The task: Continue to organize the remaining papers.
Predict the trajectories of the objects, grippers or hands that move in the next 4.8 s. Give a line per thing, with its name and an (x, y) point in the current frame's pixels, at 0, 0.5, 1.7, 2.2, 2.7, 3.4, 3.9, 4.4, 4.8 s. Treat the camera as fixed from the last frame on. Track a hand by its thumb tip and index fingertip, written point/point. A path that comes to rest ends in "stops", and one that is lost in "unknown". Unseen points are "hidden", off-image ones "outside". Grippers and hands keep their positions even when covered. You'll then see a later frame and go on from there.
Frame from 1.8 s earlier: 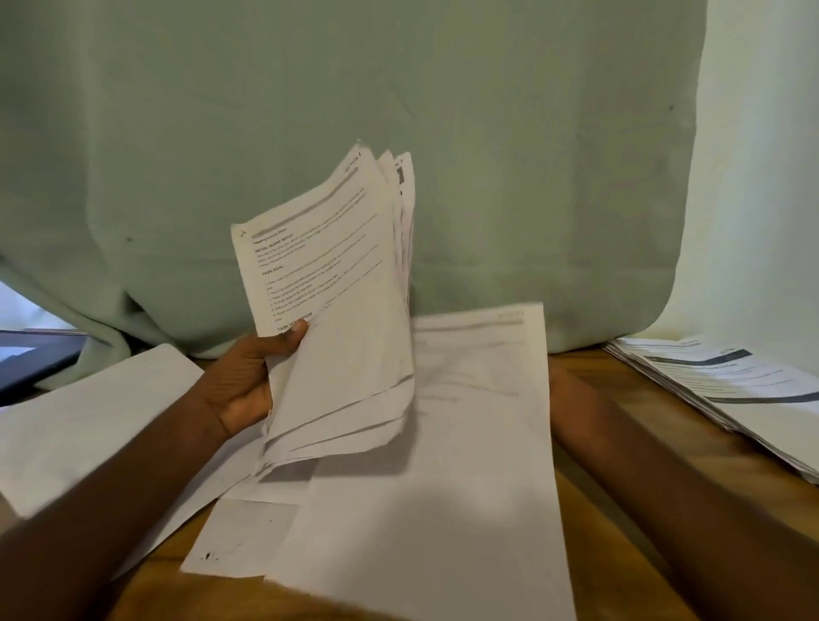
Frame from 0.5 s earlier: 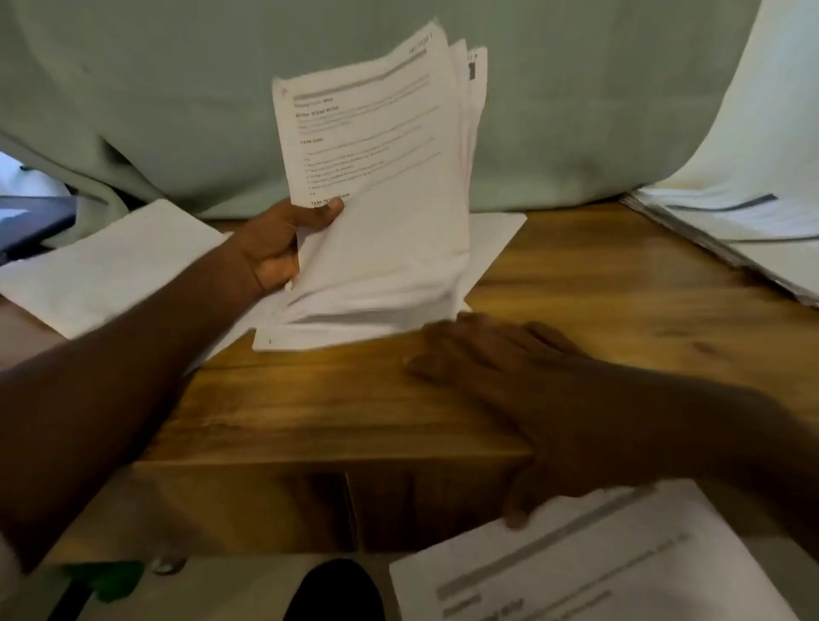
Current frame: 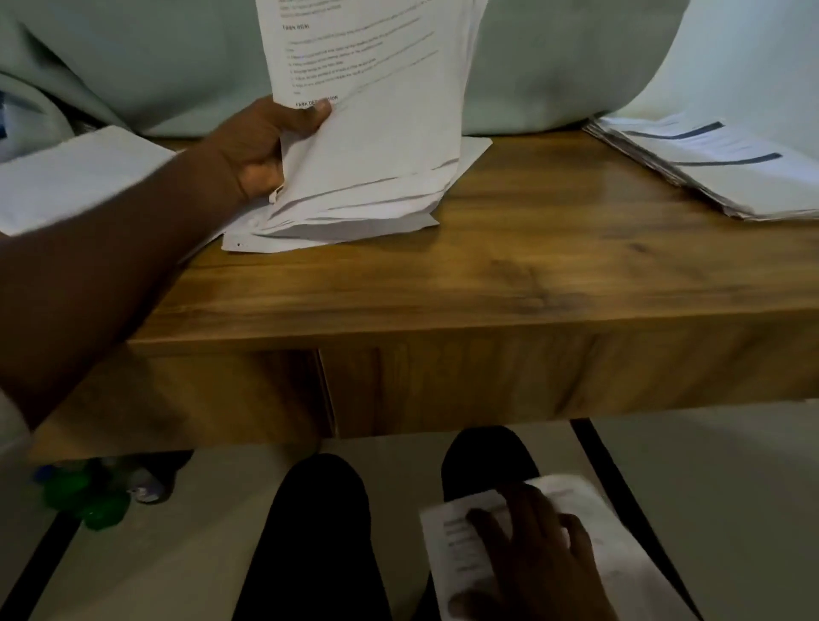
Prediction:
stack of printed papers: (369, 109) (384, 126) outside outside outside outside (171, 83) (224, 58) (232, 45)
printed sheet marked Section 9: (537, 563) outside outside (361, 6) (371, 38) (115, 86) stops
white printed sheet: hidden hidden (260, 63) (260, 63) (260, 63) (260, 63) (313, 105) (339, 134) (349, 126)
left hand: (325, 128)/(342, 99) (345, 135)/(359, 107) outside (96, 16)/(100, 16) (153, 15)/outside (169, 37)/(164, 12) (130, 103)/(126, 77) (201, 94)/(195, 69) (199, 61)/(187, 36)
right hand: (453, 598)/(478, 535) (495, 541)/(546, 434) outside (388, 120)/(354, 105) (316, 93)/(289, 75) (316, 120)/(305, 125) (360, 160)/(370, 158) (366, 142)/(386, 136) (369, 147)/(389, 147)

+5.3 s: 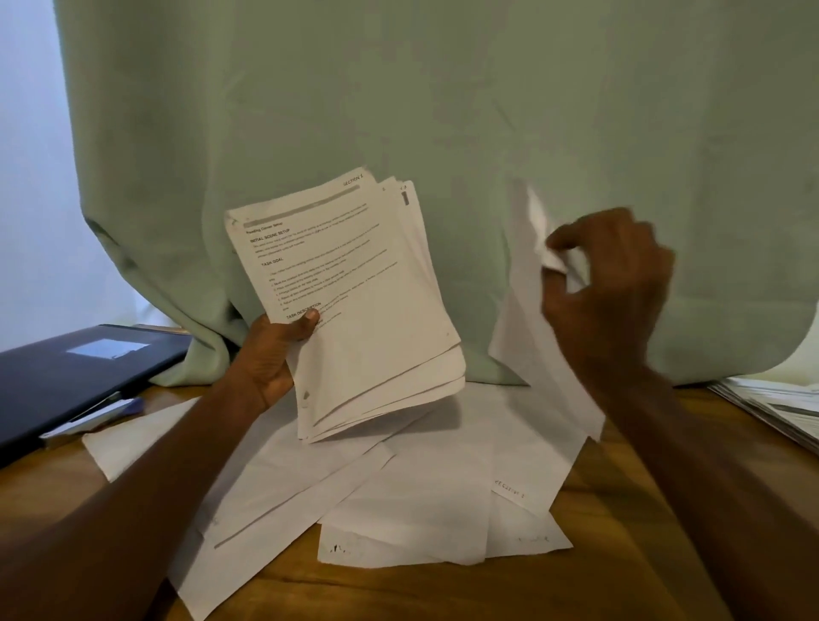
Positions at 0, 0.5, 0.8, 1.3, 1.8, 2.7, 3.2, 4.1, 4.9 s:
stack of printed papers: (356, 305) (311, 287) (319, 301) (340, 319) (354, 307) (402, 323) (400, 323) (384, 308) (421, 349)
white printed sheet: (537, 314) (545, 441) (502, 436) (532, 461) (527, 332) (532, 300) (542, 288) (525, 310) hidden
left hand: (319, 316)/(313, 289) (276, 312)/(271, 288) (284, 329)/(275, 307) (303, 324)/(292, 296) (313, 317)/(304, 289) (355, 321)/(348, 295) (356, 330)/(344, 302) (346, 324)/(331, 297) (387, 361)/(396, 340)
right hand: (563, 256)/(563, 243) (367, 406)/(391, 419) (489, 397)/(500, 388) (522, 410)/(522, 396) (599, 309)/(605, 280) (490, 316)/(494, 308) (513, 304)/(504, 309) (511, 304)/(510, 285) (492, 366)/(472, 311)

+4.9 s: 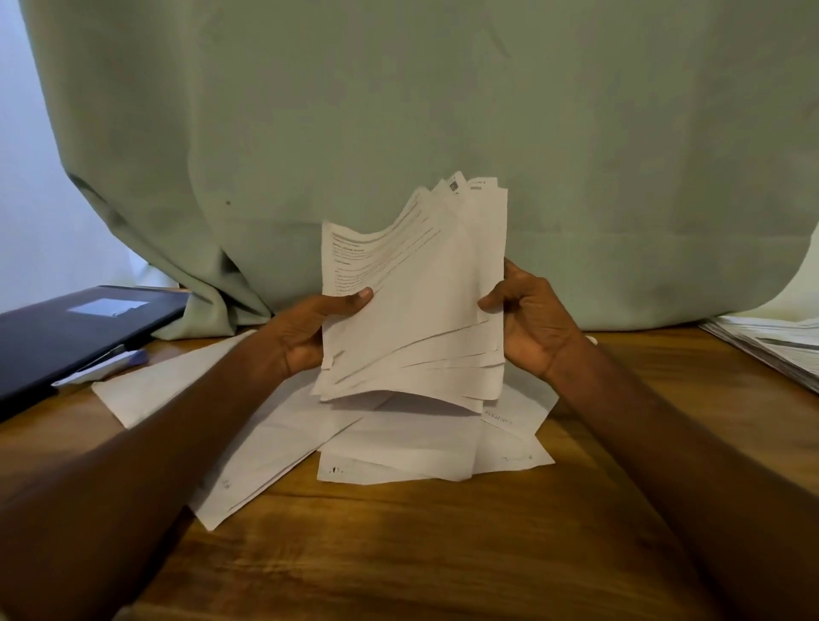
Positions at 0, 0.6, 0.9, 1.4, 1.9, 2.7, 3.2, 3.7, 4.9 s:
stack of printed papers: (412, 294) (329, 261) (314, 252) (326, 253) (265, 218) (264, 229) (256, 208) (204, 183) (350, 251)
white sheet with short text: (409, 435) (409, 435) (425, 422) (436, 405) (466, 255) (419, 397) (429, 335) (340, 351) (334, 399)
printed sheet with folded corner: (522, 399) (522, 399) (522, 399) (522, 399) (522, 399) (522, 399) (522, 399) (522, 399) (520, 301)
left hand: (377, 305)/(388, 288) (306, 294)/(293, 277) (298, 289)/(291, 274) (311, 283)/(306, 266) (267, 262)/(262, 247) (259, 267)/(251, 251) (254, 250)/(244, 234) (207, 228)/(198, 215) (324, 285)/(330, 260)
right hand: (481, 309)/(462, 257) (533, 419)/(497, 355) (460, 369)/(467, 345) (458, 359)/(477, 344) (453, 302)/(444, 291) (438, 342)/(472, 336) (475, 294)/(478, 292) (336, 383)/(328, 363) (549, 300)/(547, 286)

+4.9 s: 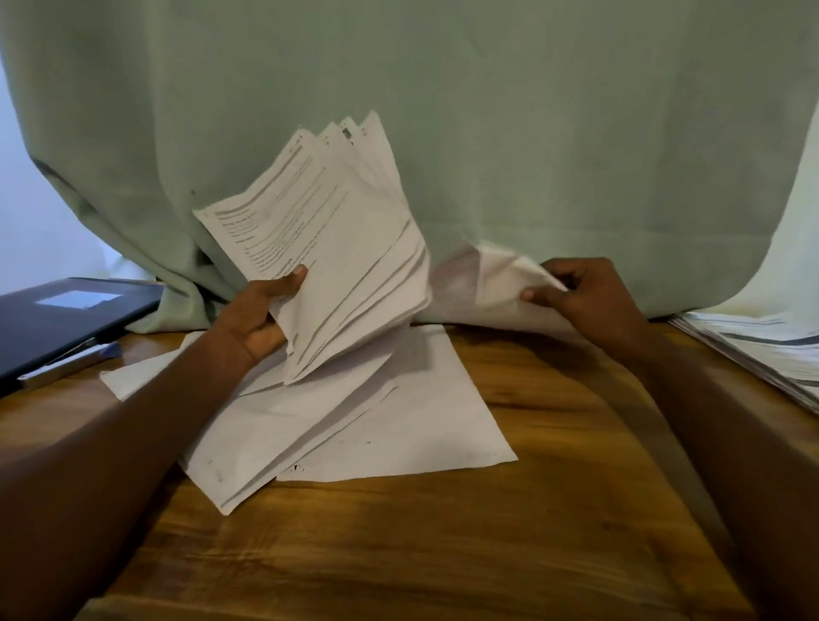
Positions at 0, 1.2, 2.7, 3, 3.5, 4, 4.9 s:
stack of printed papers: (330, 243) (349, 253) (342, 277) (342, 274) (350, 276) (367, 278) (311, 240)
printed sheet with staple holes: (416, 416) (416, 416) (414, 408) (452, 390) (498, 363) (500, 354) (481, 259)
left hand: (304, 277)/(310, 252) (317, 277)/(323, 242) (312, 300)/(307, 277) (315, 299)/(308, 275) (324, 299)/(320, 276) (338, 300)/(333, 273) (288, 275)/(282, 250)
right hand: (524, 293)/(523, 279) (552, 257)/(544, 249) (481, 406)/(454, 377) (496, 360)/(506, 352) (510, 345)/(522, 332) (516, 366)/(527, 344) (519, 282)/(509, 250)

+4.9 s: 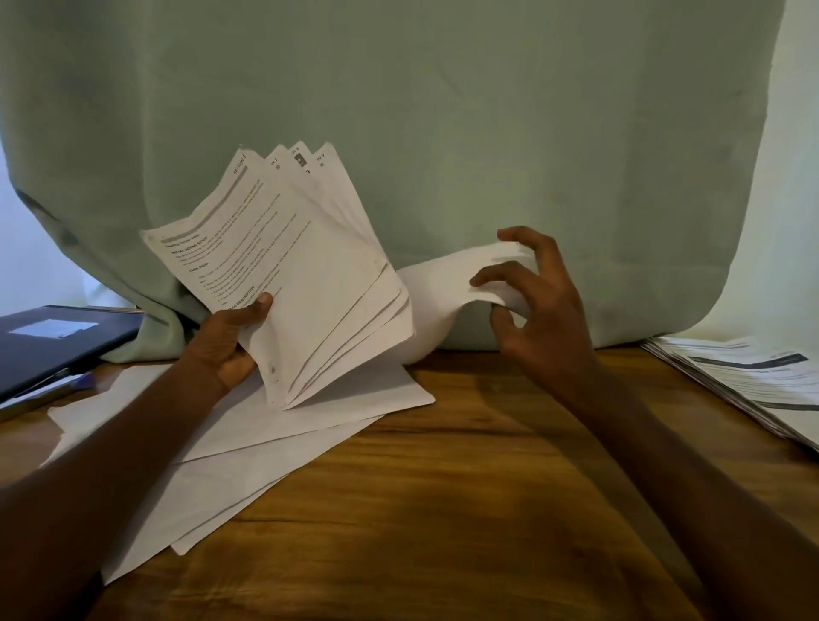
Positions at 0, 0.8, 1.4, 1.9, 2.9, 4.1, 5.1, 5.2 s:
stack of printed papers: (292, 269) (255, 245) (359, 316) (360, 308) (339, 272) (276, 232) (344, 283) (343, 284)
printed sheet with staple holes: (454, 288) (378, 429) (473, 429) (479, 402) (482, 381) (421, 230) (528, 294) (522, 303)
left hand: (268, 303)/(263, 278) (242, 293)/(238, 267) (326, 338)/(335, 302) (329, 332)/(332, 297) (315, 311)/(317, 270) (286, 281)/(287, 272) (319, 308)/(316, 276) (318, 308)/(311, 273)
right hand: (491, 310)/(481, 280) (399, 427)/(390, 390) (465, 411)/(502, 394) (491, 399)/(502, 362) (498, 310)/(492, 310) (460, 340)/(460, 352) (577, 272)/(574, 263) (568, 273)/(563, 264)

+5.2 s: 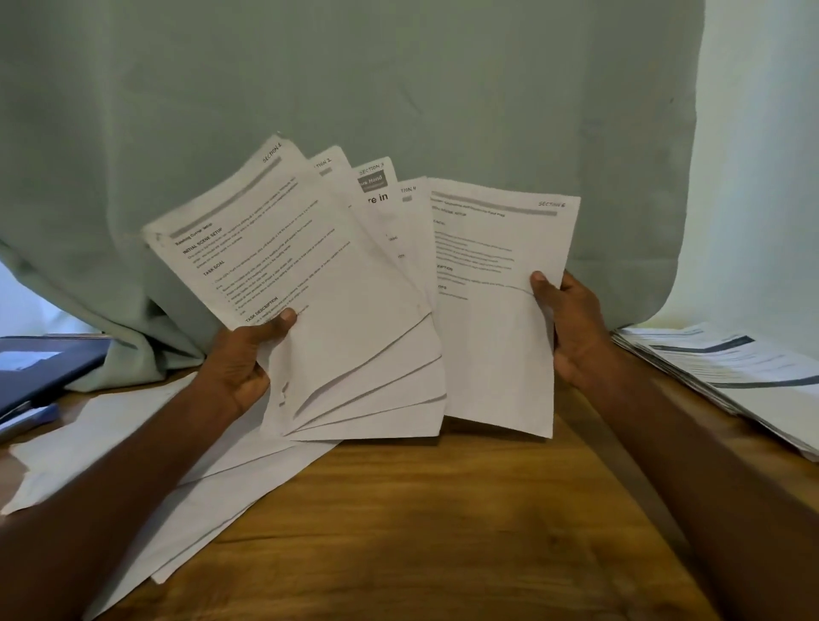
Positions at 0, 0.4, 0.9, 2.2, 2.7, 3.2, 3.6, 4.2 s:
stack of printed papers: (317, 297) (324, 302) (337, 307) (365, 315) (362, 317) (374, 324) (367, 326) (353, 316)
printed sheet with staple holes: (493, 305) (482, 328) (486, 342) (501, 302) (503, 298) (503, 301) (498, 300) (503, 325)
left hand: (293, 322)/(284, 288) (300, 323)/(275, 289) (301, 323)/(278, 293) (312, 333)/(295, 305) (309, 332)/(293, 307) (323, 339)/(310, 310) (314, 338)/(300, 313) (313, 337)/(296, 307)
right hand: (532, 274)/(528, 266) (496, 286)/(488, 279) (457, 313)/(461, 308) (478, 303)/(481, 302) (476, 302)/(480, 300) (473, 304)/(479, 301) (472, 303)/(477, 299) (493, 307)/(535, 255)

